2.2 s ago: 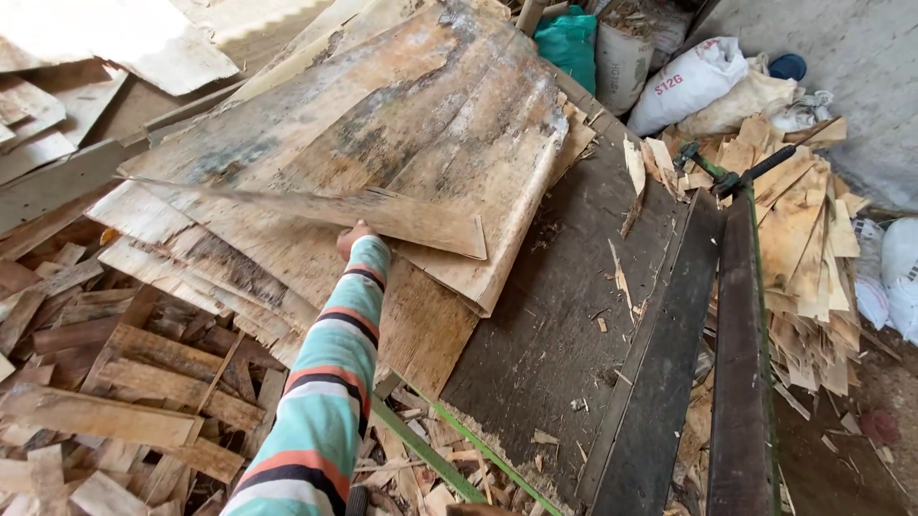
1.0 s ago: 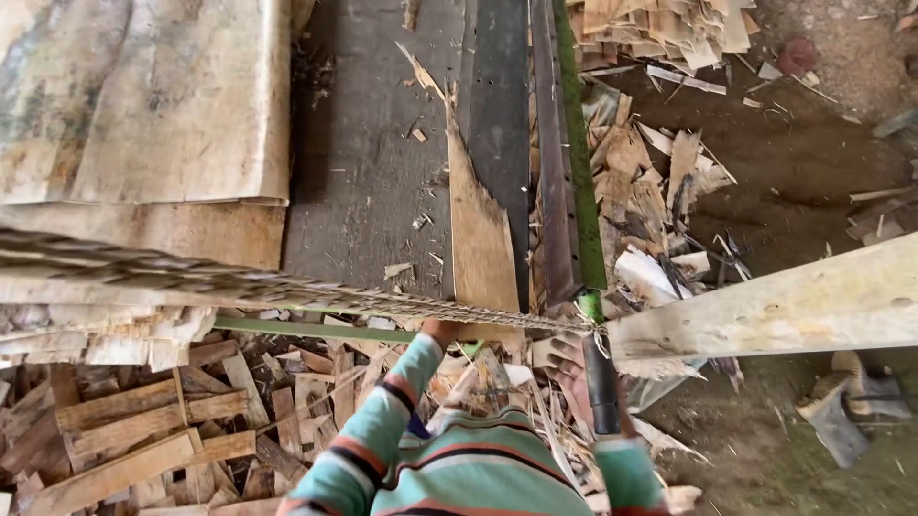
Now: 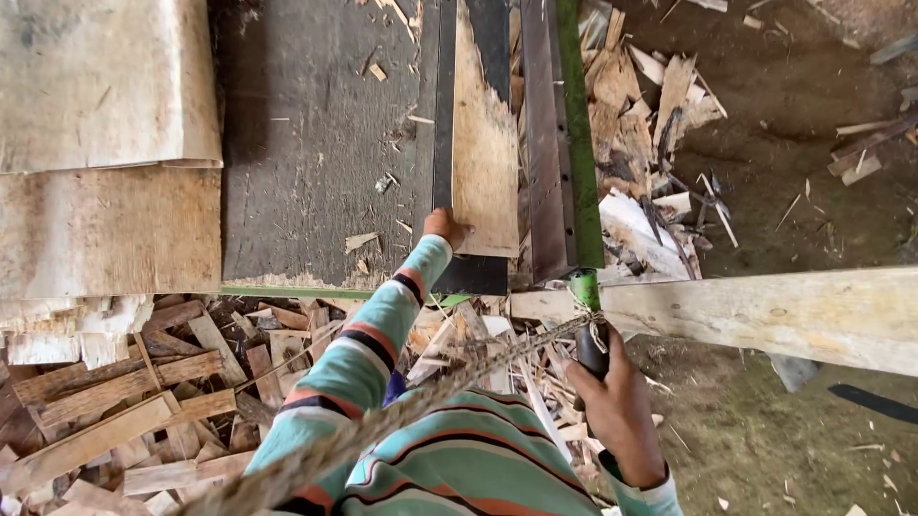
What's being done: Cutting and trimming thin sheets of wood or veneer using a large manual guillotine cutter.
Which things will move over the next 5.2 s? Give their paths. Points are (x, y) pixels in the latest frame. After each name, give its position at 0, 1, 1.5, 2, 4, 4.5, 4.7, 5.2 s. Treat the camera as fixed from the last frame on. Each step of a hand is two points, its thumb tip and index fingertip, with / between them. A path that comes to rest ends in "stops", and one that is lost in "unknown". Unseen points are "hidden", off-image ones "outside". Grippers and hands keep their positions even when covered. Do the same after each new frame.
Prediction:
narrow tapered veneer strip: (483, 158) (374, 266) (435, 203) (424, 198) hidden hidden hidden hidden
green guillotine blade arm with handle: (559, 143) (541, 148) (543, 156) (525, 162) (529, 101) stops
large stained veneer sheet: (103, 79) (103, 79) (103, 79) (103, 79) (103, 79) (20, 32) (9, 3) outside
left hand: (473, 228)/(453, 220) (294, 315)/(310, 282) (372, 183)/(367, 158) (365, 192)/(356, 169) (135, 249)/(148, 237) (163, 174)/(181, 174) (166, 164)/(173, 166) (100, 115)/(100, 118)
right hand: (562, 363)/(589, 325) (544, 363)/(581, 330) (548, 357)/(580, 320) (518, 352)/(537, 323) unknown

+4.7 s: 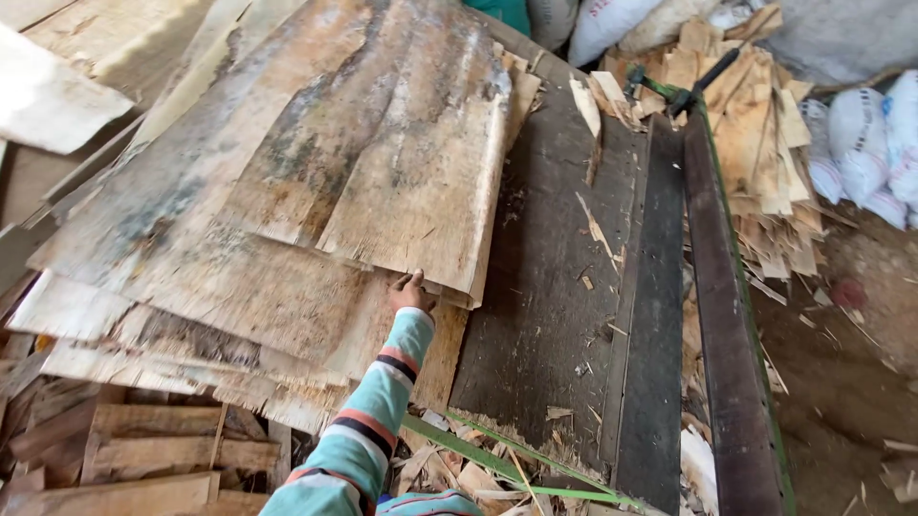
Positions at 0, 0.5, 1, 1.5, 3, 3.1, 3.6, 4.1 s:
large stained veneer sheet: (380, 143) (388, 150) (381, 239) (384, 235) (374, 230) stops
wide speckled veneer piece: hidden hidden hidden hidden (620, 392) (622, 398) (655, 389) (658, 381)
left hand: (421, 273)/(414, 274) (457, 240)/(450, 241) (566, 444)/(563, 419) (442, 343)/(460, 324) (539, 420)/(524, 402) (538, 412)/(536, 413) outside/(608, 464) (579, 473)/(612, 462)

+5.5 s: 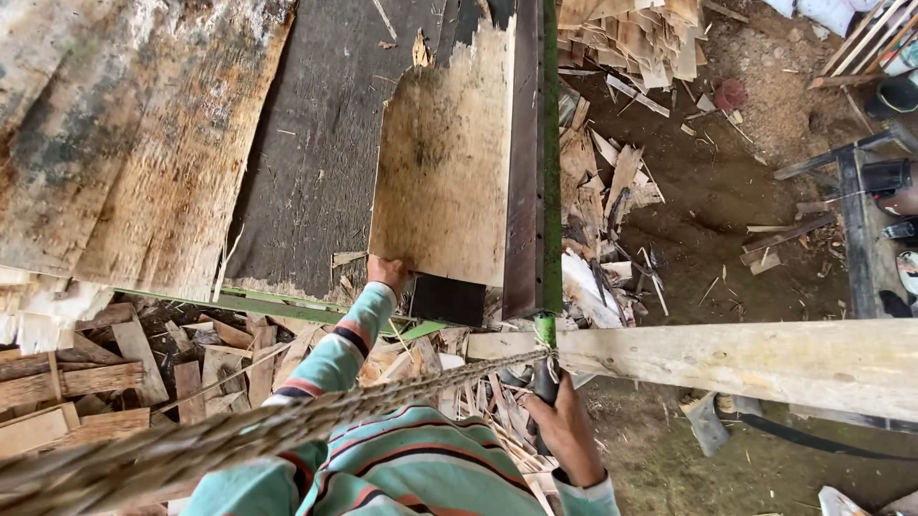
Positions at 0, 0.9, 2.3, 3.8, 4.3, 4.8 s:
green guillotine blade arm with handle: (532, 165) (516, 170) (535, 185) (548, 196) (539, 196) (527, 198)
wide speckled veneer piece: (445, 165) (402, 199) (321, 221) (335, 199) (366, 196) (364, 202)
left hand: (409, 274)/(404, 266) (353, 295)/(352, 286) (286, 292)/(277, 305) (285, 250)/(257, 246) (321, 238)/(289, 226) (315, 238)/(292, 225)
right hand: (534, 400)/(548, 374) (514, 393)/(527, 381) (525, 404)/(541, 379) (542, 403)/(554, 375) (541, 390)/(564, 365) (514, 372)/(532, 348)

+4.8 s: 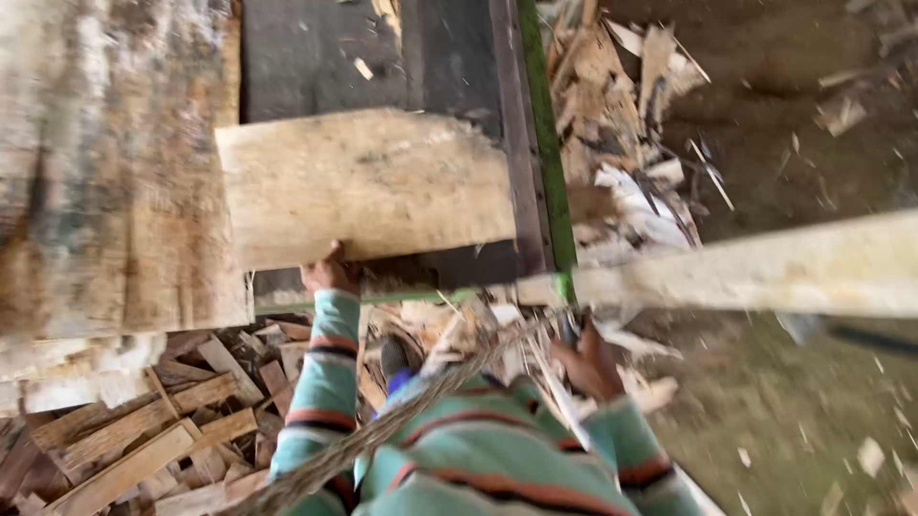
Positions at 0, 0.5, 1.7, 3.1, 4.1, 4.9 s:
green guillotine blade arm with handle: (532, 143) (552, 129) (549, 136) (540, 141) (537, 150) (527, 127)
wide speckled veneer piece: (366, 189) (356, 179) (356, 198) (444, 140) (445, 141) (367, 206)
left hand: (327, 236)/(302, 229) (327, 226)/(310, 225) (308, 242)/(288, 231) (409, 220)/(402, 210) (403, 215)/(397, 202) (239, 280)/(172, 302)
right hand: (548, 330)/(564, 302) (586, 347)/(606, 323) (577, 361)/(595, 348) (565, 346)/(583, 317) (555, 344)/(570, 330) (555, 354)/(566, 338)

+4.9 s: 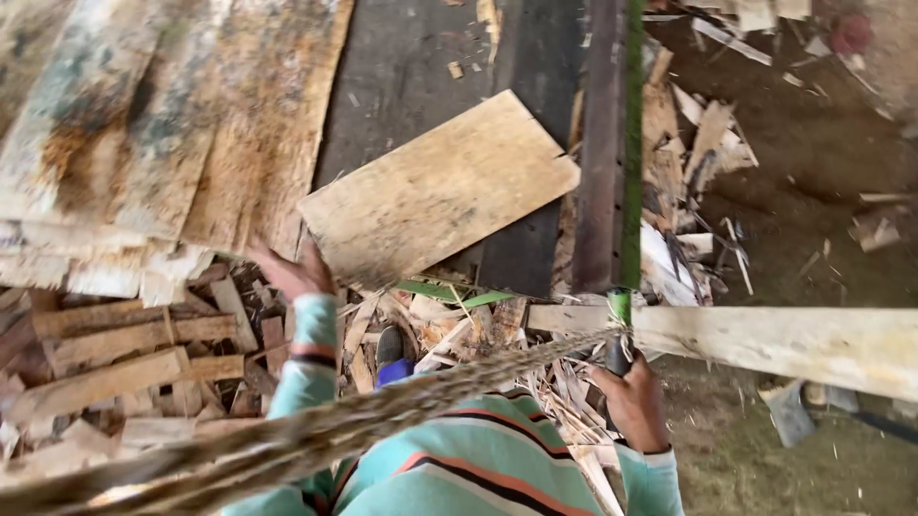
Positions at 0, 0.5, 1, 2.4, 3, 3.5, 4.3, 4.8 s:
green guillotine blade arm with handle: (610, 151) (617, 149) (620, 164) (592, 167) (640, 167) (595, 171) (625, 129) (623, 157)
wide speckled veneer piece: (438, 189) (425, 176) (451, 183) (443, 162) (445, 174) (438, 168) (442, 184) (446, 213)
left hand: (307, 226)/(245, 229) (334, 237)/(319, 226) (348, 185)/(321, 172) (341, 168)/(316, 174) (334, 174)/(318, 173) (345, 184)/(337, 180) (348, 210)/(335, 222) (388, 206)/(342, 183)
right hand: (584, 371)/(597, 358) (605, 372)/(620, 366) (599, 379)/(617, 361) (582, 372)/(602, 370) (622, 381)/(645, 373) (576, 372)/(591, 372) (591, 362)/(601, 372) (579, 377)/(597, 372)

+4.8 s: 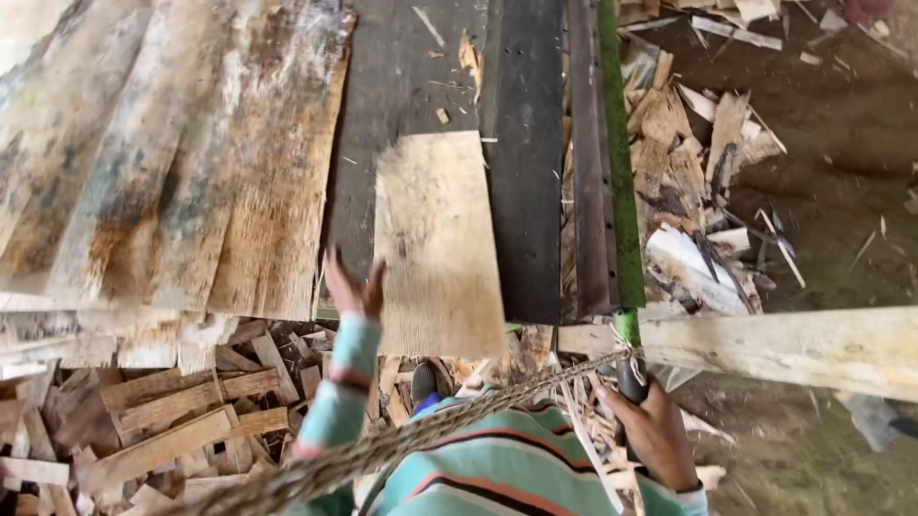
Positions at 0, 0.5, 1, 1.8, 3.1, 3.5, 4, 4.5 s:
green guillotine blade arm with handle: (601, 165) (593, 166) (583, 158) (587, 161) (585, 182) (584, 188) (577, 190) (577, 190)
wide speckled veneer piece: (438, 244) (428, 218) (486, 194) (498, 163) (417, 227) (400, 232) (427, 245) (391, 247)
left hand: (380, 246)/(333, 231) (399, 309)/(388, 282) (448, 256)/(442, 242) (466, 243)/(451, 225) (380, 318)/(379, 306) (378, 314)/(379, 299) (329, 298)/(351, 272) (395, 278)/(402, 273)
right hand: (592, 392)/(610, 383) (594, 387)/(616, 373) (592, 385)/(608, 370) (602, 371)/(618, 359) (576, 375)/(603, 358) (577, 385)/(619, 357) (506, 365)/(509, 368) (574, 360)/(568, 343)

